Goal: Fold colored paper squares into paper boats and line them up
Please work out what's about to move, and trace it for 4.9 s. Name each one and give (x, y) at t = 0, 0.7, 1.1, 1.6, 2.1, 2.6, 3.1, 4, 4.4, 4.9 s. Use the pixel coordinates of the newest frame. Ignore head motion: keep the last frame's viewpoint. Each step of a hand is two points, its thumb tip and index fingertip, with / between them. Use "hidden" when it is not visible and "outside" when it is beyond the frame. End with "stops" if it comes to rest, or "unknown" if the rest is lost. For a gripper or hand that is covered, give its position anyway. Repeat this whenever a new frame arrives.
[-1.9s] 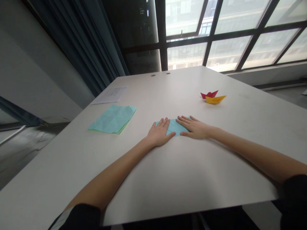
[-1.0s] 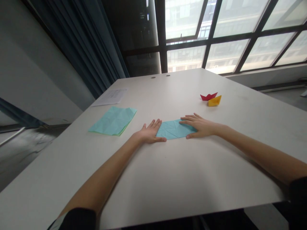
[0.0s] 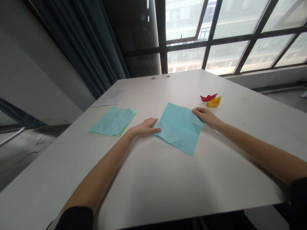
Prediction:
light blue paper square: (180, 127) (176, 130) (176, 130) (176, 129) (175, 125) (175, 128) (174, 131) (173, 130) (175, 131) (183, 136)
left hand: (161, 130)/(158, 119) (156, 130)/(156, 121) (158, 128)/(156, 123) (156, 130)/(156, 126) (152, 126)/(154, 125) (147, 125)/(155, 123) (157, 125)/(159, 124) (166, 129)/(162, 120) (157, 119)/(154, 119) (163, 123)/(160, 117)
right hand: (191, 111)/(192, 115) (191, 124)/(193, 122) (191, 122)/(193, 121) (192, 123)/(193, 120) (193, 122)/(193, 121) (197, 121)/(193, 121) (194, 122)/(189, 123) (180, 143)/(174, 141) (181, 143)/(176, 143) (179, 133)/(177, 133)

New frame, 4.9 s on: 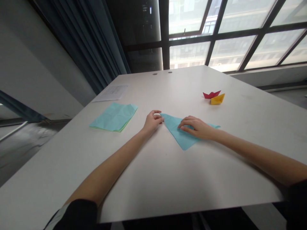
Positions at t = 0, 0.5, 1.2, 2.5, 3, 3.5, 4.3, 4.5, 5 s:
light blue paper square: (186, 133) (193, 141) (193, 141) (184, 136) (189, 143) (194, 159) (194, 140) (194, 139) (198, 135)
left hand: (165, 119)/(161, 113) (170, 116)/(168, 118) (170, 116)/(167, 118) (162, 114)/(161, 118) (173, 121)/(171, 120) (180, 127)/(180, 127) (182, 130)/(181, 128) (181, 130)/(182, 128) (180, 132)/(181, 131)
right hand: (182, 129)/(179, 130) (182, 124)/(180, 123) (182, 124)/(180, 123) (182, 151)/(172, 138) (183, 120)/(178, 118) (179, 119)/(178, 120) (191, 104)/(190, 106) (191, 104)/(191, 106) (196, 101)/(196, 103)

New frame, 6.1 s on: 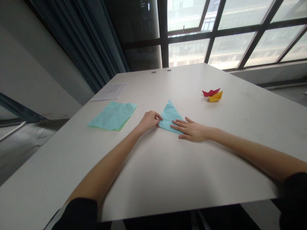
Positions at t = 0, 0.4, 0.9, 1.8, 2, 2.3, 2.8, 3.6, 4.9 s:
light blue paper square: (172, 119) (167, 123) (168, 126) (169, 125) (171, 125) (170, 126) (170, 125) (176, 117) (174, 120)
left hand: (158, 122)/(163, 122) (156, 125)/(159, 126) (168, 125)/(170, 117) (164, 125)/(160, 115) (164, 125)/(160, 114) (163, 128)/(158, 111) unknown
right hand: (179, 138)/(170, 126) (179, 143)/(168, 130) (180, 146)/(168, 133) (182, 131)/(177, 127) (183, 126)/(180, 123) (186, 129)/(179, 122) (186, 130)/(181, 124) (192, 107)/(192, 111) (189, 116)/(188, 110)

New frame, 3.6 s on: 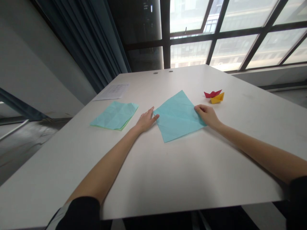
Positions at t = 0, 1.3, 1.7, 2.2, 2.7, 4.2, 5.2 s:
light blue paper square: (178, 118) (177, 121) (177, 122) (178, 116) (177, 125) (182, 131) (181, 149)
left hand: (159, 116)/(154, 107) (158, 119)/(156, 113) (158, 121)/(156, 115) (154, 120)/(157, 115) (154, 119)/(158, 120) (165, 117)/(159, 114) (173, 120)/(173, 121)
right hand: (195, 108)/(194, 112) (191, 117)/(190, 111) (192, 118)/(193, 111) (195, 114)/(196, 112) (196, 117)/(190, 119) (188, 127)/(186, 121) (172, 114)/(170, 116)

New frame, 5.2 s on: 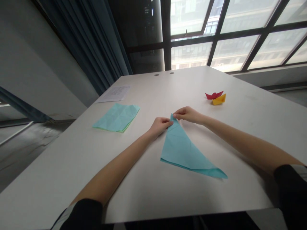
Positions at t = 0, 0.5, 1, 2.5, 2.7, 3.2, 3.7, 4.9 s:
light blue paper square: (184, 152) (187, 147) (185, 141) (188, 130) (188, 130) (179, 118) (176, 121) (176, 121)
left hand: (175, 123)/(175, 124) (177, 124)/(174, 127) (178, 127)/(176, 128) (176, 129)/(176, 127) (177, 129)/(176, 127) (171, 120)/(170, 119) (165, 124)/(170, 122) (164, 120)/(169, 118)
right hand: (174, 117)/(172, 118) (174, 114)/(174, 116) (177, 109)/(177, 111) (186, 100)/(187, 102) (186, 99)/(187, 102) (181, 122)/(179, 120) (183, 124)/(181, 121) (189, 124)/(185, 118)

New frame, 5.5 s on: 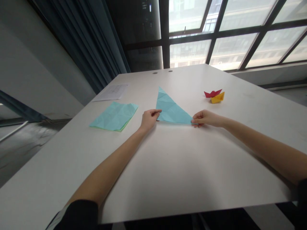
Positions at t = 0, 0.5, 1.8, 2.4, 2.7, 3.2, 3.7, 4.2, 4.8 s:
light blue paper square: (169, 111) (170, 112) (169, 125) (173, 129) (173, 130) (173, 129) (173, 129) (174, 129) (180, 121)
left hand: (160, 113)/(162, 110) (161, 114)/(162, 112) (164, 129)/(163, 127) (176, 133)/(175, 121) (177, 132)/(173, 119) (168, 131)/(150, 117) (167, 131)/(150, 117) (164, 117)/(151, 109) (172, 127)/(169, 116)
right hand: (192, 123)/(193, 125) (193, 125)/(196, 127) (194, 125)/(188, 123) (193, 119)/(189, 121) (184, 127)/(177, 122) (186, 127)/(179, 122) (188, 137)/(179, 123) (188, 126)/(185, 127) (193, 113)/(192, 108)

